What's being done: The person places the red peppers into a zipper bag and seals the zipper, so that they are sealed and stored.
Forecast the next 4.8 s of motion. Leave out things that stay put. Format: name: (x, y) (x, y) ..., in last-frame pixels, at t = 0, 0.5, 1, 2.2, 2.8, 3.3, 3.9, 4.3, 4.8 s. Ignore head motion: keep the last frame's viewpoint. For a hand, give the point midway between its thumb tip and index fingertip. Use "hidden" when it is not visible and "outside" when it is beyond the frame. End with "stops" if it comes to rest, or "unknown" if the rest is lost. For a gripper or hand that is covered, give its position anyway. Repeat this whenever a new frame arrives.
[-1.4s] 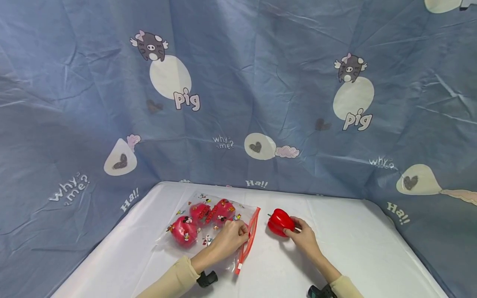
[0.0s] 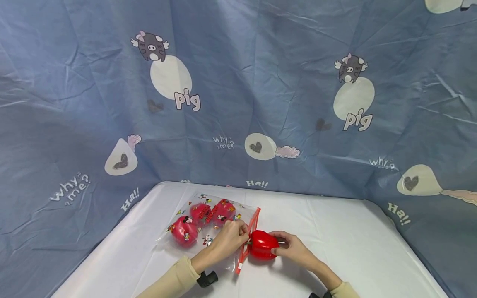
red bell pepper: (262, 245) (258, 244) (255, 241) (246, 243) hidden hidden hidden hidden hidden
right hand: (265, 242) (260, 239) (255, 237) (245, 236) (241, 238) (240, 240) (247, 234) (253, 232) (255, 235)

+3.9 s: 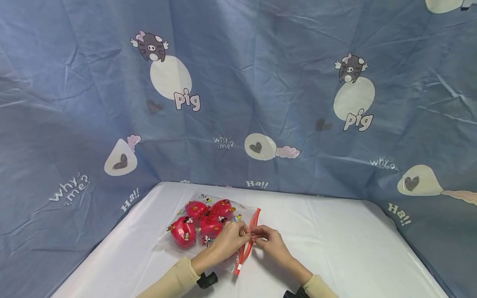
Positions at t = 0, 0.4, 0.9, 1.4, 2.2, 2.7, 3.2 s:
left hand: (245, 235) (244, 234) (243, 233) (234, 256) (231, 267) (234, 268) (236, 282)
right hand: (247, 235) (253, 232) (255, 235) (246, 252) (236, 266) (244, 236) (251, 214)

